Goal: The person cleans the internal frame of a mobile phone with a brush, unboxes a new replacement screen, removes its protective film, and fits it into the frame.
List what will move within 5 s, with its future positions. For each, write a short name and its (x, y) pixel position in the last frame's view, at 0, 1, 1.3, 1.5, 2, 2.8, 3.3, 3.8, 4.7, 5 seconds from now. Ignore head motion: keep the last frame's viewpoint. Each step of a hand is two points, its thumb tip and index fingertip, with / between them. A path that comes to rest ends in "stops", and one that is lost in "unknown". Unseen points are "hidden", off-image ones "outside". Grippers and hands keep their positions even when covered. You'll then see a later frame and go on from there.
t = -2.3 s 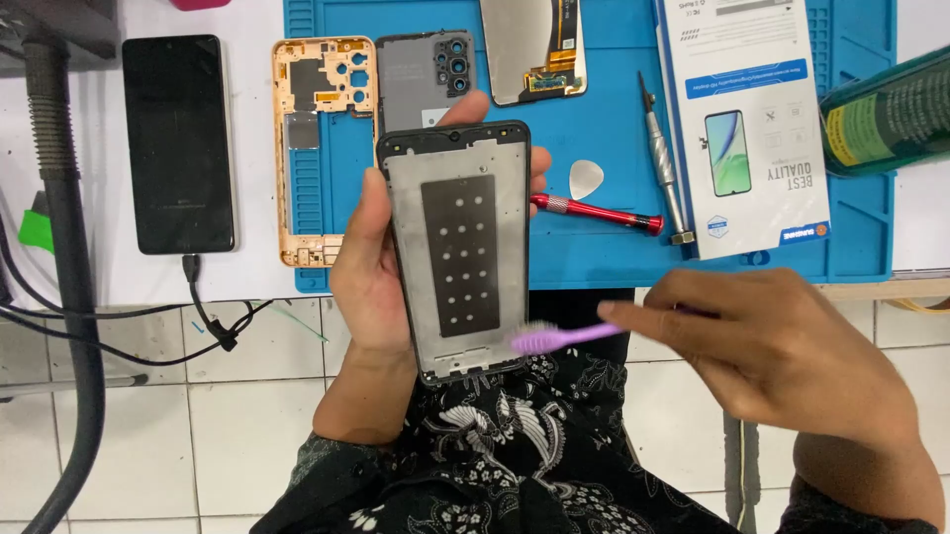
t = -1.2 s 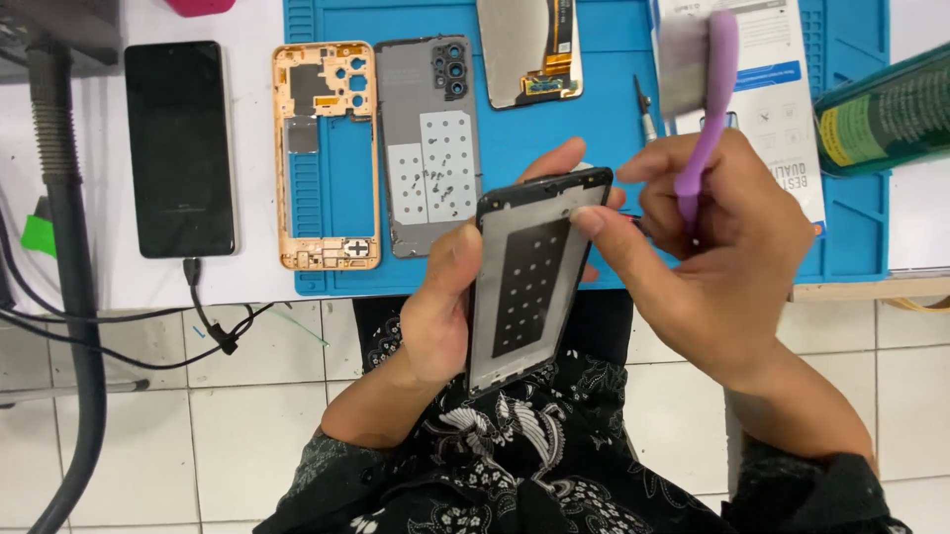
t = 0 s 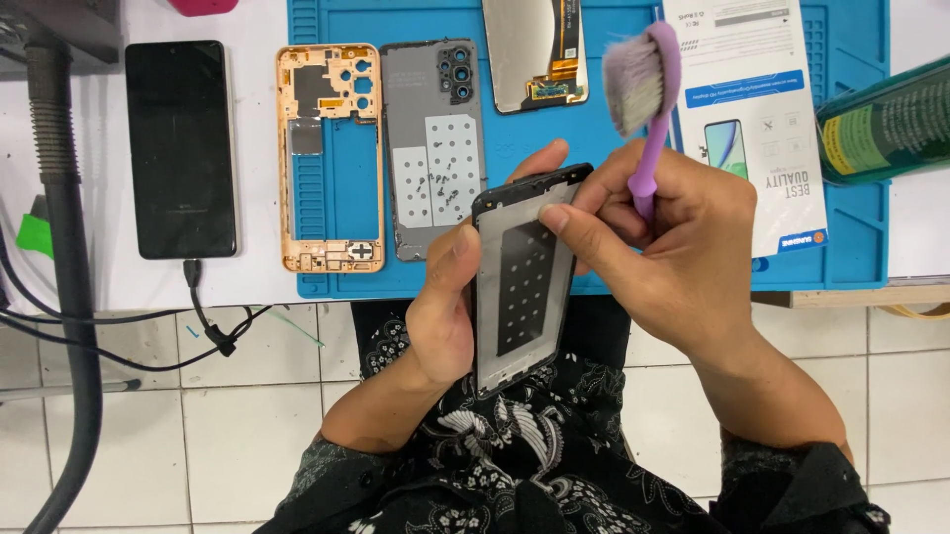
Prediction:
black and silver phone frame: (525, 282) (492, 226) (501, 230) (506, 237) (496, 210) (493, 232) (502, 247) (475, 248) (461, 212) (458, 223)
purple toothbrush: (652, 148) (583, 431) (550, 222) (522, 230) (554, 225) (620, 241) (608, 229) (614, 281) (583, 315) (577, 315)
left hand: (472, 230)/(563, 213) (406, 150)/(501, 75) (409, 151)/(518, 83) (411, 165)/(527, 79) (404, 117)/(534, 95) (401, 146)/(536, 118) (423, 163)/(535, 94) (377, 181)/(489, 86) (378, 125)/(511, 94) (383, 133)/(515, 102)
right hand: (548, 203)/(580, 228) (550, 382)/(502, 353) (606, 262)/(571, 207) (586, 275)/(543, 221) (627, 253)/(570, 220) (694, 252)/(640, 232) (667, 247)/(623, 225) (680, 294)/(629, 276) (701, 313)/(589, 299) (700, 298)/(585, 299)

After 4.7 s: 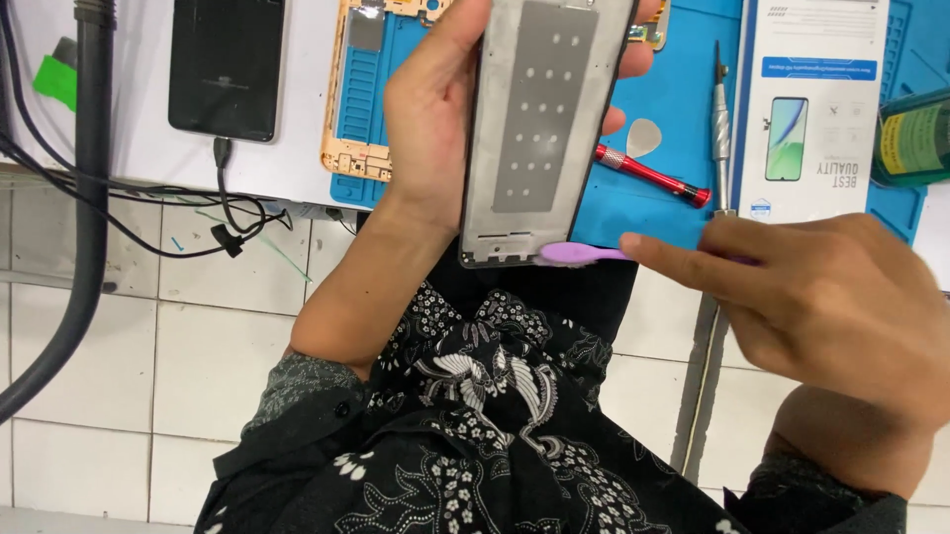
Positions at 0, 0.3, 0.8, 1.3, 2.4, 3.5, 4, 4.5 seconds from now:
black and silver phone frame: (542, 111) (542, 118) (535, 105) (469, 103) (469, 103) (479, 108) (474, 106) (483, 107)
purple toothbrush: (623, 254) (617, 255) (613, 255) (625, 220) (650, 223) (651, 253) (657, 265) (607, 253)
left hand: outside outside outside/(602, 20) (336, 33)/outside (338, 66)/outside (343, 83)/(507, 6) (331, 71)/(507, 7) (326, 63)/outside
right hand: (742, 268)/(636, 236) (742, 255)/(632, 237) (768, 241)/(627, 235) (736, 266)/(643, 219) (720, 229)/(669, 211) (739, 261)/(669, 237) (736, 263)/(673, 243) (657, 244)/(607, 234)

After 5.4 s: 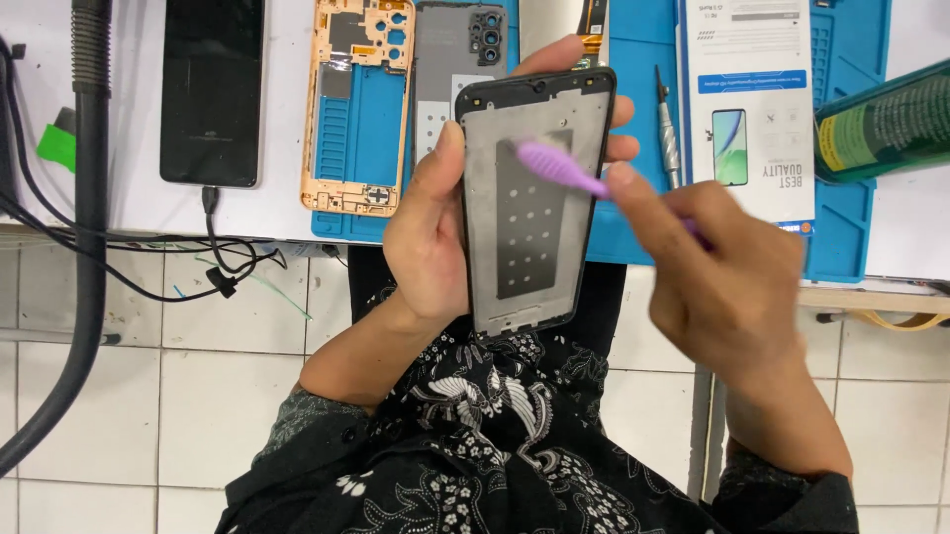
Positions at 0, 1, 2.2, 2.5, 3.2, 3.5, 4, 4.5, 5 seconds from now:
black and silver phone frame: (531, 208) (468, 174) (435, 239) (470, 232) (546, 180) (444, 162) (439, 159) (453, 166) (453, 166)
purple toothbrush: (603, 190) (596, 326) (634, 4) stops
left hand: (449, 128)/(576, 56) (391, 80)/(487, 16) (326, 234)/(350, 93) (384, 237)/(373, 85) (231, 240)/(215, 116) (169, 270)/(310, 300) (442, 392)/(432, 404) (630, 332)/(696, 359) (569, 330)/(594, 302)
right hand: (672, 204)/(624, 175) (675, 324)/(609, 297) (732, 316)/(792, 277) (713, 273)/(702, 233) (527, 305)/(557, 178) (426, 240)/(454, 148) (417, 233)/(450, 136) (468, 408)/(465, 350) (732, 392)/(633, 333)

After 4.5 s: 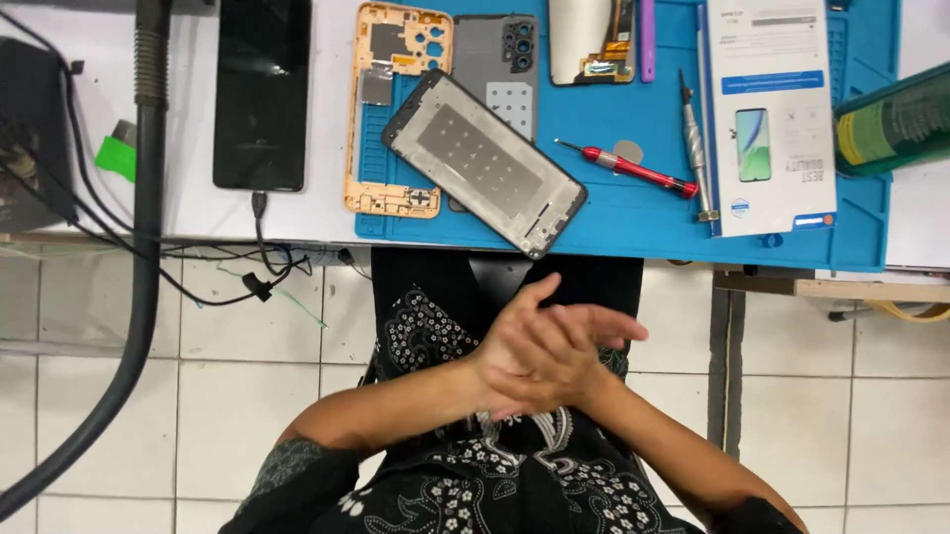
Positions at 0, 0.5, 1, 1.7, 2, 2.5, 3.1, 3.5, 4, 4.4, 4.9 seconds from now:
white and blue screen box: (769, 113) (769, 113) (766, 121) (851, 154) (901, 205) (809, 204) (782, 248) (800, 225) (798, 212) (806, 208) (863, 212)
left hand: (658, 320)/(721, 346) (594, 323)/(618, 295) (628, 331)/(661, 339) (686, 351)/(699, 341) (708, 379)/(792, 352) outside/(931, 41) (873, 235)/(854, 93) (936, 206)/(865, 50) outside/(943, 55) outside (781, 489)/(744, 426)
right hand: (503, 397)/(500, 341) (766, 366)/(665, 318) (726, 232)/(832, 190) outside/(905, 245) outside (867, 401)/(806, 257) (871, 359)/(857, 210) (846, 322)/(775, 260) (866, 304)/(834, 236) (905, 289)/(864, 206) (934, 257)/(836, 131)

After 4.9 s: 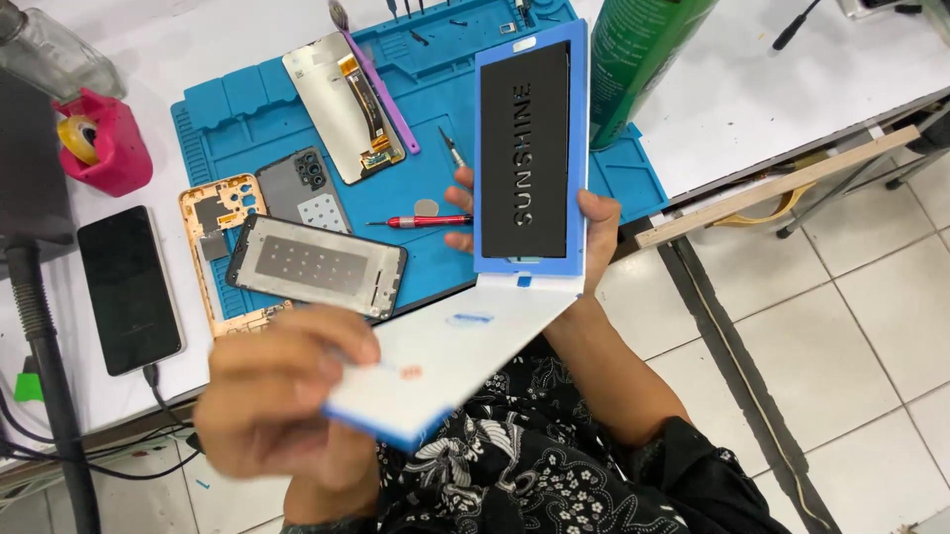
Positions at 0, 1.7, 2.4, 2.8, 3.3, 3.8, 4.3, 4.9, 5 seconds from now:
white and blue screen box: (530, 185) (486, 209) (491, 201) (506, 194) (497, 198) (498, 201) (488, 206) stops
black SUNSHINE card: (524, 153) (450, 170) (358, 177) (398, 154) (374, 152) stops
left hand: (356, 421)/(316, 390) (456, 225)/(466, 215) (367, 233)/(373, 211) (422, 260)/(440, 241) (470, 250)/(458, 191) (464, 231)/(458, 213) (457, 227)/(451, 217) (460, 215)/(458, 221) (463, 211)/(462, 222)
right hand: (582, 196)/(489, 141) (537, 205)/(521, 205) (532, 232)/(480, 170) (567, 234)/(555, 199) (536, 229)/(529, 218) (532, 236)/(520, 217) (523, 237)/(508, 219) (525, 235)/(506, 208) (524, 236)/(490, 194)

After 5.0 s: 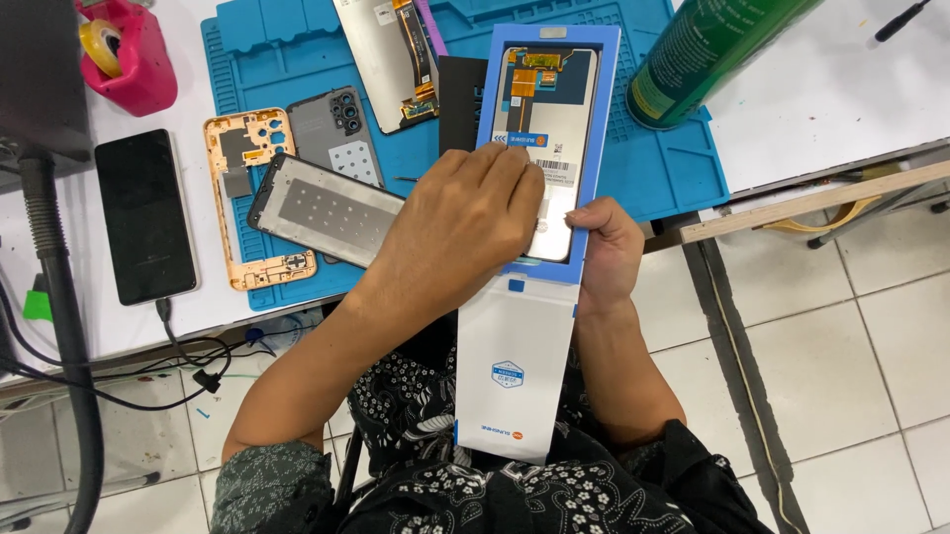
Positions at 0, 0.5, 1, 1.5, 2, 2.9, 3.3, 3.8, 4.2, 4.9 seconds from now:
white and blue screen box: (542, 175) (545, 174) (543, 174) (541, 175) (542, 176) (540, 176) (552, 174) (569, 188) stops
new phone screen with blue sticker: (542, 153) (547, 152) (546, 153) (545, 151) (552, 140) (554, 136) (571, 133) (562, 98) (408, 89) (429, 138)
left hand: (519, 176)/(516, 188) (509, 176)/(512, 211) (525, 152)/(524, 146) (534, 147)/(523, 141) (534, 139)/(521, 152) (549, 156)/(541, 164) (558, 184)/(559, 177) (527, 139)/(529, 98) (378, 89)/(375, 52) (437, 133)/(411, 97)
right hand: (574, 212)/(542, 161) (579, 208)/(545, 155) (578, 210)/(563, 184) (578, 206)/(557, 171) (587, 203)/(560, 168) (600, 180)/(564, 155) (616, 182)/(582, 156) (628, 186)/(590, 161) (632, 190)/(599, 163) (626, 184)/(590, 159)

